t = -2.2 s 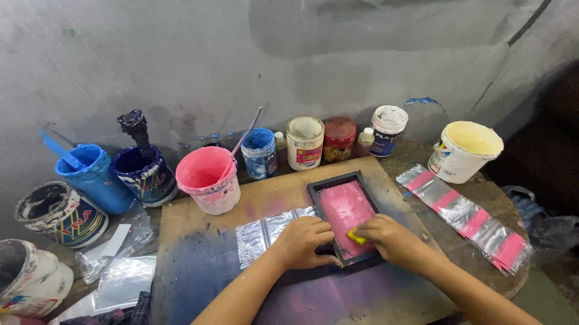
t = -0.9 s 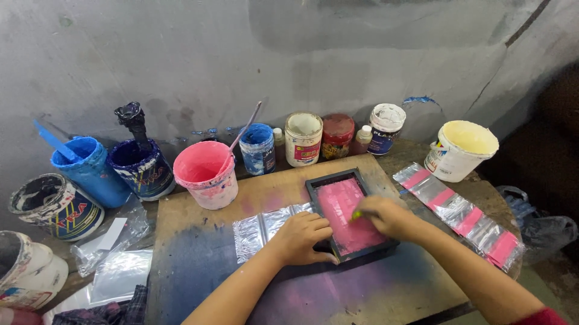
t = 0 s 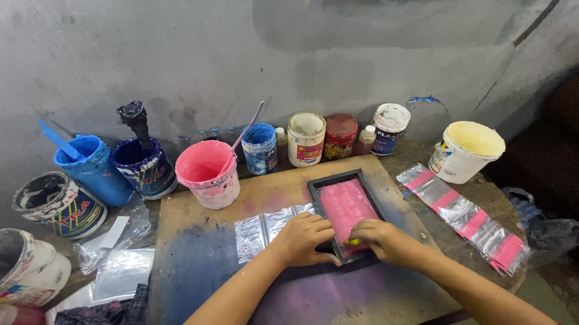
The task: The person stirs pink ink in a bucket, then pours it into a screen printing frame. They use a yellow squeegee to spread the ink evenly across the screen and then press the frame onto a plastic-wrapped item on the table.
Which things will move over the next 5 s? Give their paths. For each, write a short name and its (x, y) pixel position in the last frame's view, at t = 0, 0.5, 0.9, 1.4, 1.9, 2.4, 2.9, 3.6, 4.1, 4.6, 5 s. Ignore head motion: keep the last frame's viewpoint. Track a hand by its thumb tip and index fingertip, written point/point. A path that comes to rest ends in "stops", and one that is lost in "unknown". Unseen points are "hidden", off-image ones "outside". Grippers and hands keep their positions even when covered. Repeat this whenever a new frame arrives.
yellow squeegee: (354, 241) (335, 184) (356, 230) (353, 185) (360, 216) (365, 211) (352, 223) (345, 182) (368, 234) (349, 186) (341, 196)
left hand: (342, 266)/(329, 241) (343, 264)/(324, 241) (342, 265)/(325, 241) (343, 265)/(323, 242) (342, 265)/(324, 241) (341, 265)/(325, 242) (341, 264)/(324, 242) (341, 264)/(323, 242) (341, 264)/(321, 242) (338, 256)/(324, 241) (336, 250)/(324, 239)
right hand: (366, 239)/(349, 242) (344, 183)/(331, 183) (374, 229)/(351, 230) (358, 184)/(348, 189) (377, 215)/(356, 213) (374, 211)/(361, 214) (365, 227)/(347, 221) (350, 183)/(342, 183) (387, 233)/(365, 233) (355, 187)/(345, 189) (353, 198)/(338, 196)

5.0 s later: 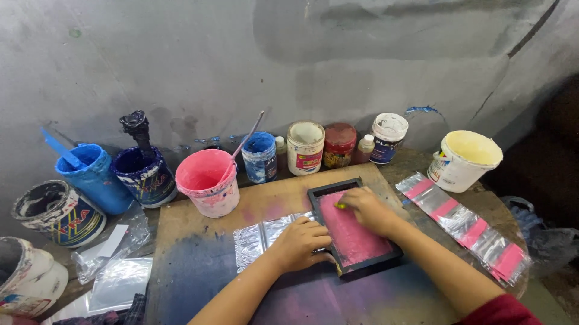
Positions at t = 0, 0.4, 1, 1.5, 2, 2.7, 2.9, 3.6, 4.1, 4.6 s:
yellow squeegee: (341, 205) (359, 247) (327, 194) (353, 251) (339, 191) (362, 245) (366, 238) (363, 225) (365, 203) (337, 187)
left hand: (336, 260)/(324, 249) (337, 262)/(325, 249) (340, 271)/(323, 250) (340, 271)/(327, 250) (341, 274)/(323, 250) (343, 275)/(324, 252) (342, 276)/(322, 253) (342, 275)/(322, 252) (316, 231)/(309, 226) (283, 224)/(280, 220)
right hand: (353, 207)/(337, 206) (372, 248)/(354, 248) (340, 196)/(326, 194) (368, 251)/(348, 251) (346, 192)/(338, 193) (378, 245)/(359, 245) (379, 238)/(363, 240) (376, 224)/(358, 226) (373, 205)/(361, 200) (340, 177)/(331, 173)

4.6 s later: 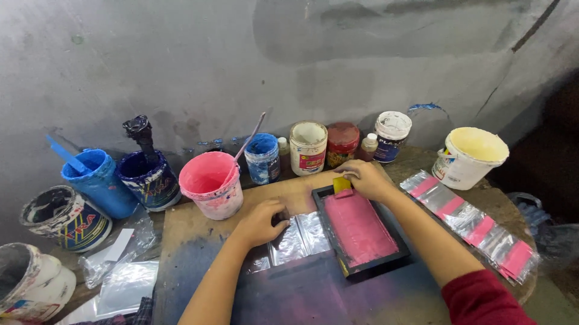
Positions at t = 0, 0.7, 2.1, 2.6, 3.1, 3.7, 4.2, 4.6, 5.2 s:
yellow squeegee: (342, 186) (341, 186) (343, 182) (345, 179) (348, 174) (353, 169) (358, 165) (368, 160) (376, 158)
black screen printing frame: (360, 229) (360, 226) (359, 222) (358, 218) (358, 214) (360, 210) (363, 205) (371, 200) (375, 199)
left hand: (289, 224)/(285, 220) (291, 223)/(284, 218) (304, 231)/(301, 222) stops
right hand: (344, 175)/(335, 172) (365, 183)/(362, 176) (360, 181)/(355, 176) (361, 180)/(358, 177) (365, 176)/(362, 172) (370, 173)/(364, 164) (376, 171)/(369, 162) (387, 167)/(381, 158) (395, 163)/(390, 155)

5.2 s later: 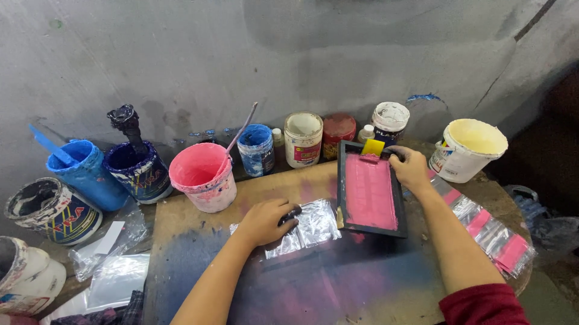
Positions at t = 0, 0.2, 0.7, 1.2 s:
yellow squeegee: (373, 150) (375, 149) (381, 147) (384, 144)
clear plastic bag: (293, 228) (294, 228) (297, 221) (276, 193)
left hand: (297, 222)/(295, 211) (294, 218)/(293, 208) (287, 210)/(285, 206) (255, 191)/(255, 180)
right hand: (392, 155)/(387, 147) (395, 155)/(391, 147) (400, 154)/(397, 145) (405, 154)/(402, 145)

